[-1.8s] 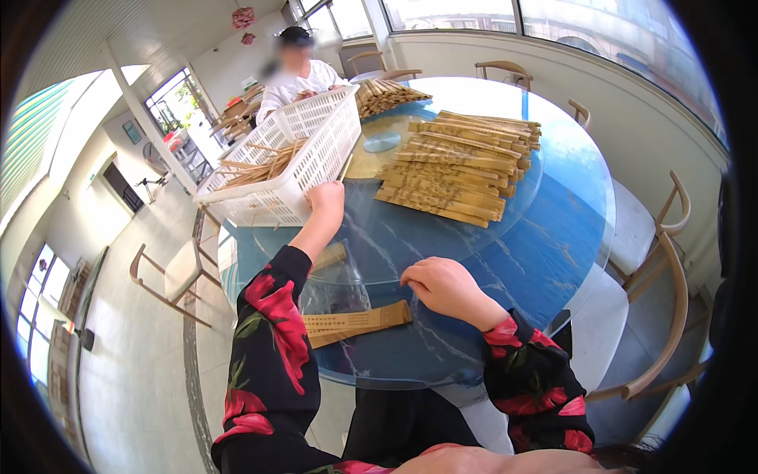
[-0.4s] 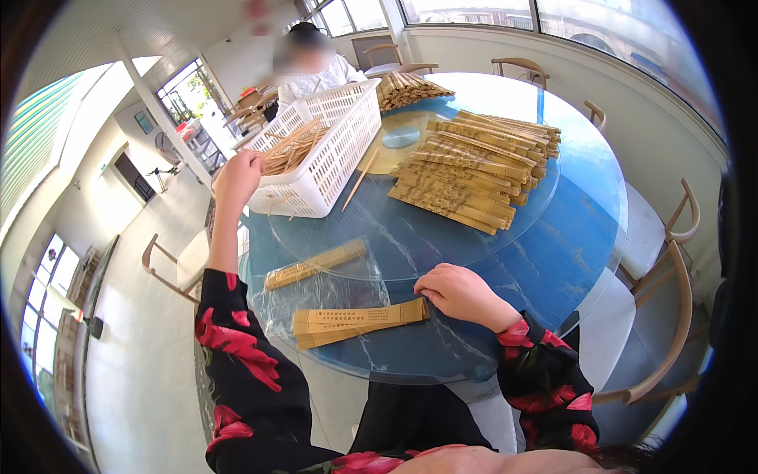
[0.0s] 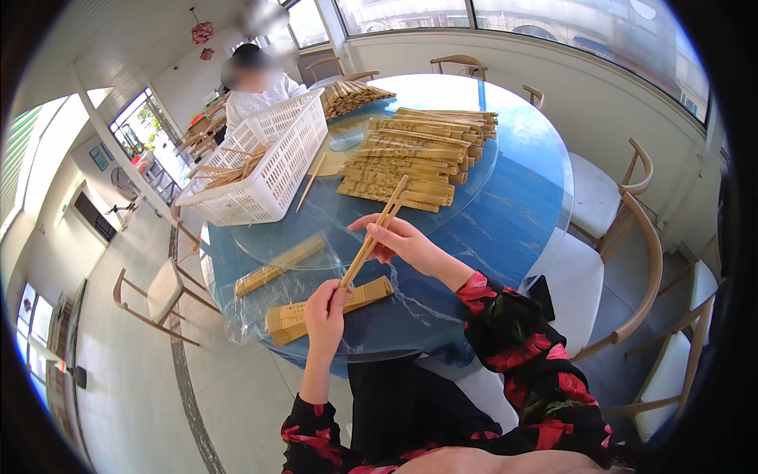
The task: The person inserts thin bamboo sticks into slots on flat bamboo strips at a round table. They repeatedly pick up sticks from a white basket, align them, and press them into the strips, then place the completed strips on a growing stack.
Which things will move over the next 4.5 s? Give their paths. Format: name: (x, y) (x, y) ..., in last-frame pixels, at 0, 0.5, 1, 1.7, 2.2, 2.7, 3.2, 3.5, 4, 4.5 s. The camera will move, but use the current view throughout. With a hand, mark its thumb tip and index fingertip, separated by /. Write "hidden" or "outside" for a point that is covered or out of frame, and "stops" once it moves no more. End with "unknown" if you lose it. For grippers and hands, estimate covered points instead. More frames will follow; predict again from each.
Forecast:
pair of bamboo chopsticks: (374, 232) (376, 259) (410, 253) (414, 267) (403, 263) (429, 219) (400, 252) (398, 244) (387, 265) (391, 275)
printed tan paper chopstick sleeve: (332, 303) (332, 303) (324, 305) (311, 287) (315, 276) (355, 276) (303, 287) (308, 293) (319, 299) (321, 302)
left hand: (342, 289)/(345, 290) (340, 294)/(339, 293) (375, 303)/(362, 278) (344, 287)/(343, 283) (350, 285)/(348, 285) (348, 285)/(346, 279) (309, 283)/(306, 273) (323, 286)/(317, 276) (340, 286)/(341, 281) (351, 294)/(349, 289)
right hand: (369, 225)/(357, 241) (359, 285)/(346, 250) (371, 258)/(386, 254) (372, 272)/(378, 266) (373, 273)/(374, 269) (396, 216)/(399, 209) (369, 258)/(370, 256) (366, 249)/(367, 258) (366, 282)/(371, 282) (367, 292)/(374, 291)

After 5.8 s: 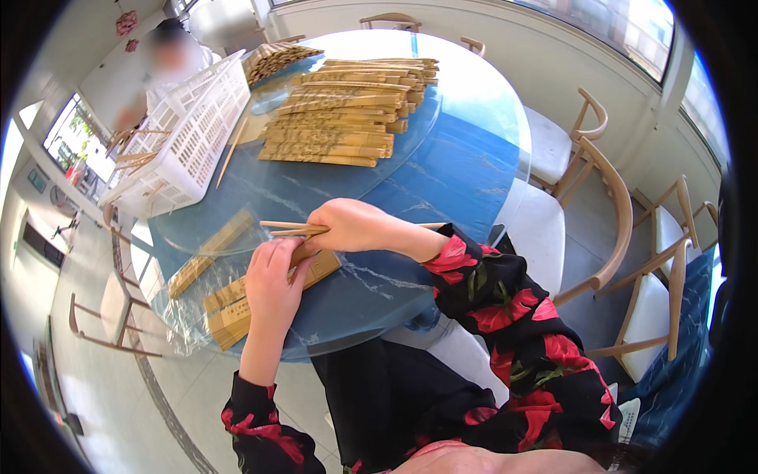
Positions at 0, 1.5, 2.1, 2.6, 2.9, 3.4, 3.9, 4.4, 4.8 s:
pair of bamboo chopsticks: (349, 226) (359, 221) (343, 229) (344, 184) (327, 229) (334, 230) (337, 235) (359, 201) (364, 208)
printed tan paper chopstick sleeve: (270, 275) (259, 279) (250, 275) (218, 281) (234, 274) (248, 278) (245, 286) (237, 289) (238, 287)
left hand: (308, 258)/(296, 241) (294, 255)/(291, 244) (280, 253)/(279, 249) (241, 244)/(241, 243) (275, 245)/(276, 241) (281, 252)/(280, 247) (287, 253)/(285, 251) (264, 245)/(263, 246) (274, 256)/(277, 248)
right hand: (307, 249)/(319, 241) (322, 242)/(323, 237) (311, 245)/(308, 239) (351, 172)/(359, 175) (308, 238)/(305, 225) (308, 246)/(315, 242) (307, 248)/(314, 243) (323, 223)/(323, 224) (324, 235)/(320, 234)

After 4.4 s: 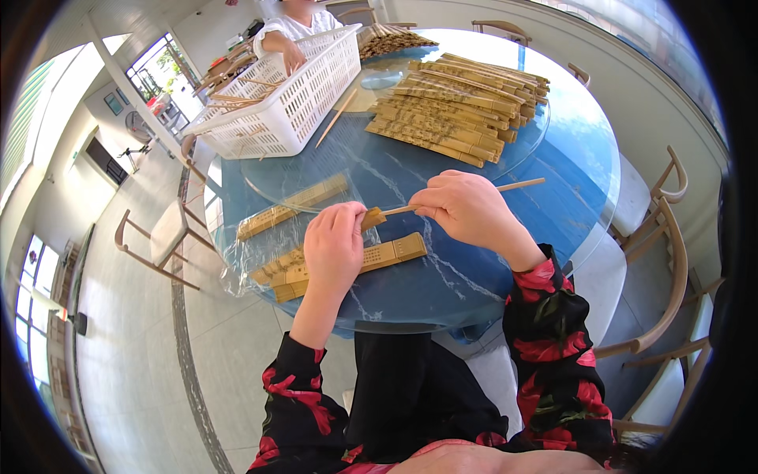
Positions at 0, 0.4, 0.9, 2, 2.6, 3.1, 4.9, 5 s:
pair of bamboo chopsticks: (462, 198) (463, 206) (463, 221) (399, 200) (360, 223) (347, 233) hidden hidden
printed tan paper chopstick sleeve: (317, 246) (319, 244) (330, 248) (316, 236) (325, 231) (326, 232) (437, 114) (437, 114)
left hand: (358, 213)/(357, 213) (363, 225)/(370, 219) (383, 232)/(384, 222) (363, 220)/(360, 210) (362, 225)/(367, 211) (370, 218)/(353, 219) (382, 229)/(388, 211) (380, 228)/(386, 213)
right hand: (423, 208)/(422, 209) (418, 220)/(413, 218) (412, 232)/(406, 229) (444, 156)/(434, 150) (420, 196)/(397, 207) (414, 226)/(395, 218) (457, 137)/(457, 114) (438, 140)/(434, 118)

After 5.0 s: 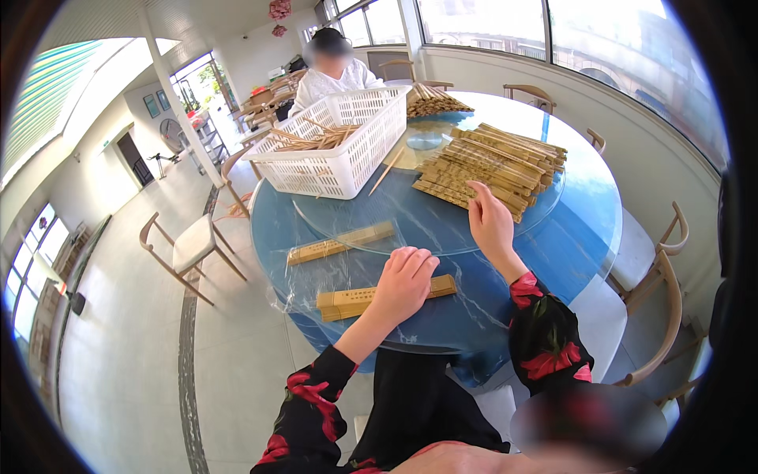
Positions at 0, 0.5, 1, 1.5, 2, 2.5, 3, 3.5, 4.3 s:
pair of bamboo chopsticks: hidden hidden hidden hidden hidden hidden (297, 133) (415, 240) (427, 267)
left hand: (420, 270)/(428, 257) (317, 150)/(316, 147) (323, 161)/(320, 161) (323, 145)/(320, 144) (306, 136)/(305, 135) (317, 165)/(312, 167) (301, 143)/(300, 144) (378, 275)/(380, 286) (386, 278)/(381, 269)
right hand: (475, 201)/(474, 182) (426, 248)/(413, 230) (424, 260)/(411, 244) (425, 261)/(414, 249) (429, 261)/(419, 254) (420, 266)/(410, 260) (422, 266)/(413, 262) (418, 237)/(399, 236) (426, 273)/(423, 271)

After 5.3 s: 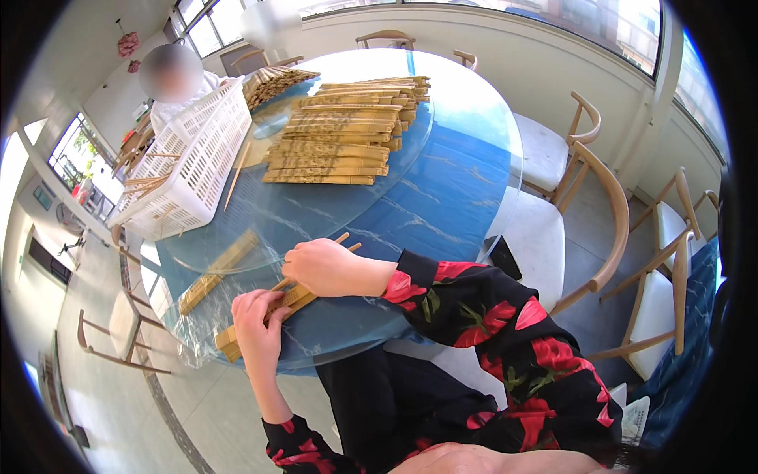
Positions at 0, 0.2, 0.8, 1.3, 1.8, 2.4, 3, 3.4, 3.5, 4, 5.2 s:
pair of bamboo chopsticks: (308, 268) (308, 269) (310, 266) (313, 269) (285, 257) (290, 247) (293, 274) (287, 257) (289, 253) (287, 260) (306, 255)
printed tan paper chopstick sleeve: (275, 308) (275, 308) (275, 308) (271, 310) (167, 342) (226, 298) (223, 304) (246, 300) (243, 301) (244, 308) (252, 305)
left hand: (283, 309)/(275, 299) (283, 310)/(275, 299) (289, 313)/(277, 299) (280, 306)/(276, 298) (176, 332)/(168, 326) (211, 293)/(206, 291) (214, 299)/(204, 294) (262, 280)/(267, 282) (264, 279)/(267, 281) (282, 282)/(282, 285) (299, 288)/(293, 273)
right hand: (301, 280)/(301, 277) (301, 279)/(300, 276) (302, 280)/(301, 275) (307, 278)/(304, 273) (303, 260)/(300, 253) (285, 270)/(302, 267) (297, 297)/(307, 283) (290, 279)/(298, 282) (291, 276)/(297, 281) (297, 282)/(303, 282) (302, 277)/(315, 273)

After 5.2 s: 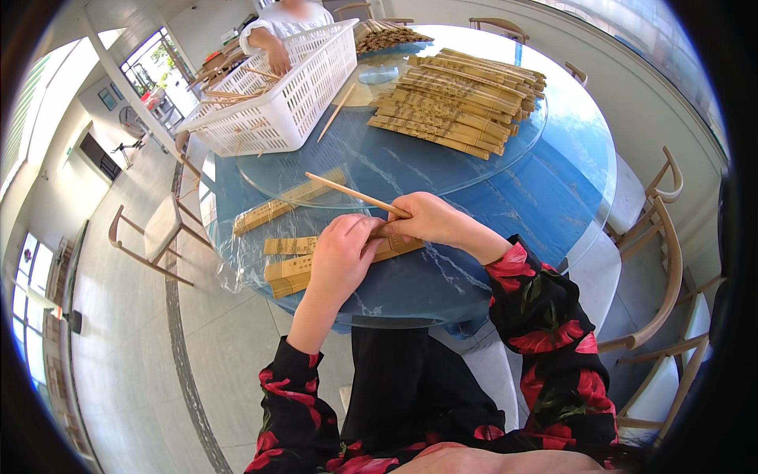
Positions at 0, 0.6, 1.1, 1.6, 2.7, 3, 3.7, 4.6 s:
pair of bamboo chopsticks: (393, 210) (427, 194) (440, 195) (427, 206) (407, 216) (405, 214) (393, 227) (388, 228)
printed tan paper chopstick sleeve: (328, 243) (309, 243) (309, 242) (306, 250) (292, 227) (284, 210) (289, 206) (280, 214)
left hand: (375, 241)/(376, 223) (360, 228)/(355, 213) (360, 231)/(356, 213) (354, 225)/(353, 223) (334, 218)/(336, 212) (311, 216)/(312, 198) (280, 200)/(293, 195) (300, 211)/(319, 202)
right hand: (383, 231)/(396, 230) (435, 195)/(426, 199) (450, 197)/(448, 201) (435, 206)/(438, 211) (406, 219)/(404, 229) (403, 218)/(406, 227) (386, 232)/(386, 241) (388, 232)/(394, 236)

